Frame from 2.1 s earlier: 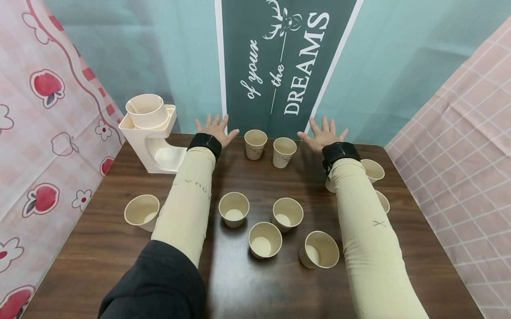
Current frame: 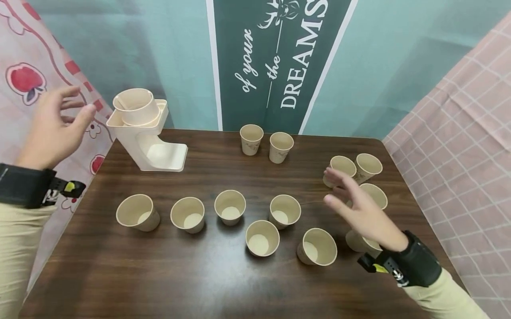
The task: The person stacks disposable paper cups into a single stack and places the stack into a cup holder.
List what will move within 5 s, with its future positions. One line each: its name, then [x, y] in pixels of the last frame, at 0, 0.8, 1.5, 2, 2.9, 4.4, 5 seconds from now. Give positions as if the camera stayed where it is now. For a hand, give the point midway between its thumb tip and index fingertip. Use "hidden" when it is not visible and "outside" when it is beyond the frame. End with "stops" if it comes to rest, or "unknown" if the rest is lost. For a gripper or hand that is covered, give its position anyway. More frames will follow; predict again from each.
cream plastic cup holder: [144, 133] [144, 133] [147, 133] [155, 135] [174, 140] [175, 141] [184, 147]
beige paper cup: [284, 212] [284, 212] [283, 211] [282, 203] [278, 197] [274, 192] [273, 191]
left hand: [88, 96] [137, 129] [136, 133] [151, 133] [170, 137] [170, 138] [182, 146]
right hand: [333, 183] [295, 213] [288, 212] [287, 205] [283, 197] [278, 192] [277, 191]

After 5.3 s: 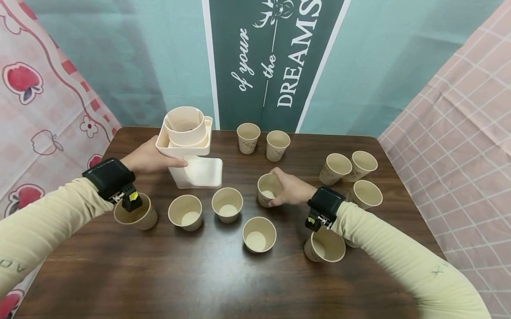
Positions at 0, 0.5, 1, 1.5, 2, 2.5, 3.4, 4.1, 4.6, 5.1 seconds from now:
beige paper cup: [259, 235] [259, 235] [259, 235] [259, 235] [259, 235] [259, 235] [259, 235] [259, 232] [255, 217] [264, 178]
left hand: [187, 152] [191, 155] [173, 158] [136, 152] [184, 210] [240, 231] [269, 233] [267, 233] [265, 216] [273, 175]

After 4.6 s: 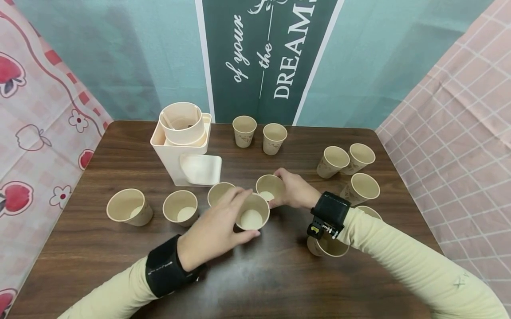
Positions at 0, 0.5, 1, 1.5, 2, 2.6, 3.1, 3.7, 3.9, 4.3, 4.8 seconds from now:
beige paper cup: [270, 191] [269, 194] [270, 195] [270, 195] [269, 198] [267, 200] [265, 211] stops
beige paper cup: [252, 213] [260, 173] [263, 170] [263, 172] [266, 178] [267, 188] [265, 201] stops
left hand: [261, 212] [269, 170] [272, 166] [273, 169] [275, 175] [275, 187] [272, 200] stops
right hand: [275, 193] [273, 191] [273, 190] [272, 191] [271, 191] [267, 198] [263, 210] stops

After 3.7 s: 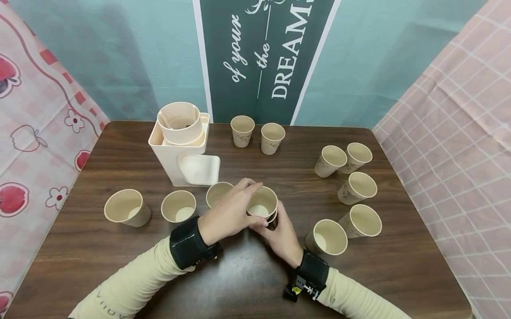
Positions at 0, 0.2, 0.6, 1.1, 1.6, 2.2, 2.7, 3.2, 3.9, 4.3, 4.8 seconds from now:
left hand: [270, 204] [270, 203] [270, 202] [269, 202] [268, 205] [268, 206] [268, 206] [267, 199] [133, 175] [99, 188] [119, 201]

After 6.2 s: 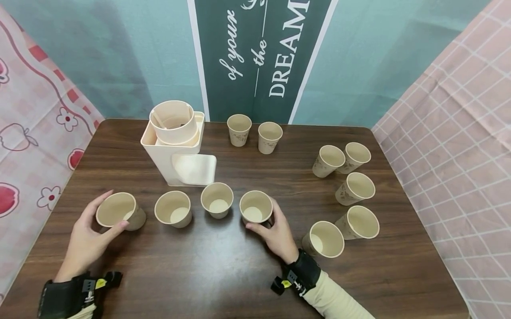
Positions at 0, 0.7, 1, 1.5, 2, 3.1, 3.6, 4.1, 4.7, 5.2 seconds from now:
beige paper cup: [121, 212] [106, 205] [98, 200] [125, 193] [159, 190] [239, 187] [257, 194] [259, 198] [259, 201] [257, 203]
left hand: [118, 208] [103, 202] [95, 197] [123, 190] [162, 186] [247, 186] [266, 192] [267, 197] [267, 202] [266, 203]

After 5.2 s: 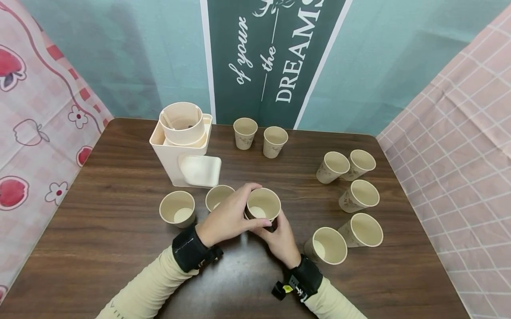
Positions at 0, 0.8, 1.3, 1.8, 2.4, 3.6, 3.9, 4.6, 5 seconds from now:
left hand: [271, 206] [266, 210] [266, 210] [265, 210] [266, 206] [182, 198] [170, 206] [175, 209] [178, 210]

